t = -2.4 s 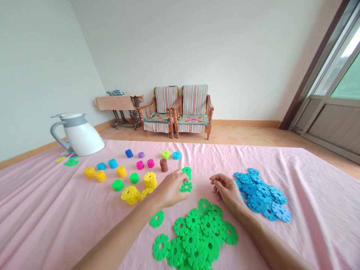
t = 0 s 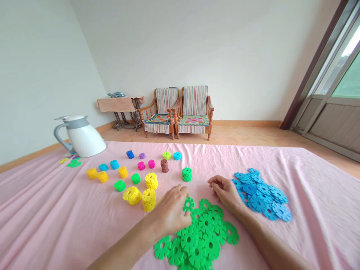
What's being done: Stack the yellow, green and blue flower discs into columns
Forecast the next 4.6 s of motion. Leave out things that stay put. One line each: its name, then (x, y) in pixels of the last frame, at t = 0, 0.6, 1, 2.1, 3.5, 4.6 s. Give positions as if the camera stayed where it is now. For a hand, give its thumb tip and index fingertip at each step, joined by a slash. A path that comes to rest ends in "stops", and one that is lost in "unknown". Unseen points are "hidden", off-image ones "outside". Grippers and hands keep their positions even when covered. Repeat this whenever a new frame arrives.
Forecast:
green flower disc: (188, 204) (183, 193) stops
left hand: (183, 213)/(189, 204) (177, 197)/(181, 193) (171, 200)/(182, 198) (142, 200)/(147, 209) (150, 202)/(154, 213) (147, 201)/(152, 210)
right hand: (213, 185)/(208, 184) (212, 185)/(208, 184) (212, 185)/(208, 184) (190, 182)/(181, 173) (197, 181)/(189, 169) (191, 181)/(184, 177)

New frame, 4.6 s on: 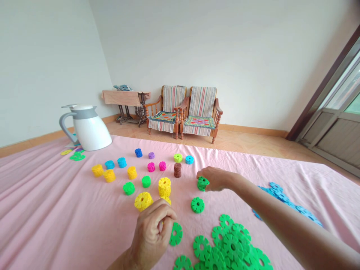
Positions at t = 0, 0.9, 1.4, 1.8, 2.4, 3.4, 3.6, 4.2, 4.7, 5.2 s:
green flower disc: hidden hidden hidden hidden (213, 211) (205, 243) (225, 236) (199, 205) stops
left hand: (168, 213)/(175, 226) (168, 212)/(174, 224) (178, 224)/(184, 241) (172, 215)/(177, 227) (170, 214)/(176, 228) (202, 236)/(193, 250) (201, 234)/(192, 249) (161, 212)/(164, 221) (159, 205)/(162, 215) (158, 203)/(160, 212)
right hand: (208, 190)/(199, 184) (226, 193)/(220, 189) (261, 259)/(227, 235) (253, 264)/(228, 242) (221, 219)/(214, 209) (208, 260)/(201, 229) (227, 249)/(221, 223) (203, 213)/(200, 199) (200, 211)/(198, 198) (181, 248)/(176, 233)

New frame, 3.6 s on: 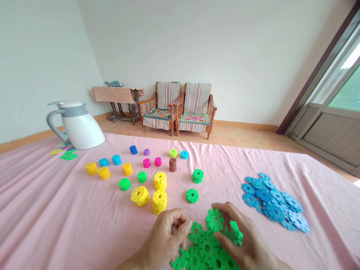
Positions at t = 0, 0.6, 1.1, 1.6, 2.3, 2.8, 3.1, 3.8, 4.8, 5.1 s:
green flower disc: (215, 220) (193, 195) (191, 196) (191, 195) (191, 195) (191, 195) hidden hidden hidden hidden
green flower disc: (171, 223) (171, 223) (171, 223) (171, 223) (168, 227) (165, 231) (188, 198) (192, 193) stops
left hand: (194, 221)/(186, 235) (156, 204)/(160, 212) (154, 197)/(157, 207) (154, 196)/(156, 204) (155, 195)/(157, 203) (155, 196)/(157, 204) (155, 196)/(158, 204) (156, 196)/(159, 203) stops
right hand: (218, 232)/(213, 210) (197, 203)/(194, 191) (194, 202)/(192, 190) (176, 235)/(172, 222) (172, 237)/(167, 223) (175, 240)/(164, 234) (188, 208)/(186, 194) (192, 198)/(193, 189) (199, 242)/(194, 231) (198, 231)/(192, 223)

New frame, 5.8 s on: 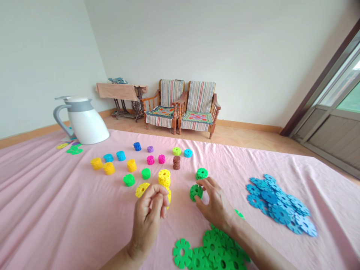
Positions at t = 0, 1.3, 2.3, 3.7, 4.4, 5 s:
green flower disc: (182, 253) (187, 227) (196, 191) (197, 191) hidden hidden
green flower disc: hidden hidden hidden (208, 231) (201, 193) (196, 191)
right hand: (199, 196)/(195, 184) (191, 235)/(186, 224) (200, 196)/(197, 188) (219, 245)/(206, 234) (207, 202)/(200, 193) (199, 195)/(196, 188)

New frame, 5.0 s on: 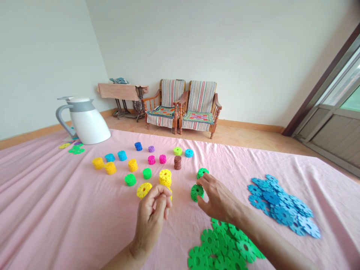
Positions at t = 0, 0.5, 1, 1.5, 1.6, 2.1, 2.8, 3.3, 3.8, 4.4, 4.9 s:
green flower disc: (197, 259) (197, 259) (198, 247) (200, 188) (199, 189) (198, 189) (196, 189) (196, 189) (196, 189) hidden hidden
green flower disc: hidden hidden hidden (206, 257) (206, 257) (206, 257) (206, 257) (204, 254) (202, 253) (200, 187) (200, 189)
left hand: (166, 194)/(169, 199) outside/(206, 252) (192, 264)/(205, 244) (202, 194)/(204, 187) (201, 193)/(204, 187) (198, 192)/(200, 191) (201, 252)/(207, 236) outside/(207, 252) (190, 269)/(203, 249) (200, 194)/(201, 185) (198, 193)/(200, 186)
right hand: (201, 196)/(197, 189) (232, 189)/(232, 196) (235, 190)/(234, 197) stops

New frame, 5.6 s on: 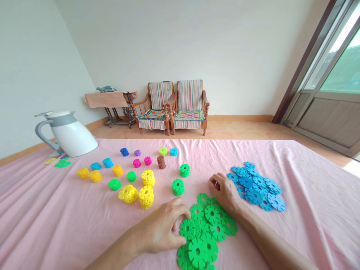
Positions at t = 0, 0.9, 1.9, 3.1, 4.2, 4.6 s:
green flower disc: (187, 229) (177, 183) (178, 184) hidden hidden hidden
green flower disc: hidden (193, 227) (193, 227) (177, 183) stops
left hand: (180, 241)/(190, 225) (176, 188)/(179, 182) (185, 240)/(200, 223) (177, 189)/(179, 182) (216, 231)/(216, 209) (214, 228)/(215, 211)
right hand: (212, 182)/(211, 188) (212, 183)/(211, 188) (212, 183)/(211, 188) (212, 183)/(211, 187) (220, 171)/(217, 178) (219, 172)/(216, 179)

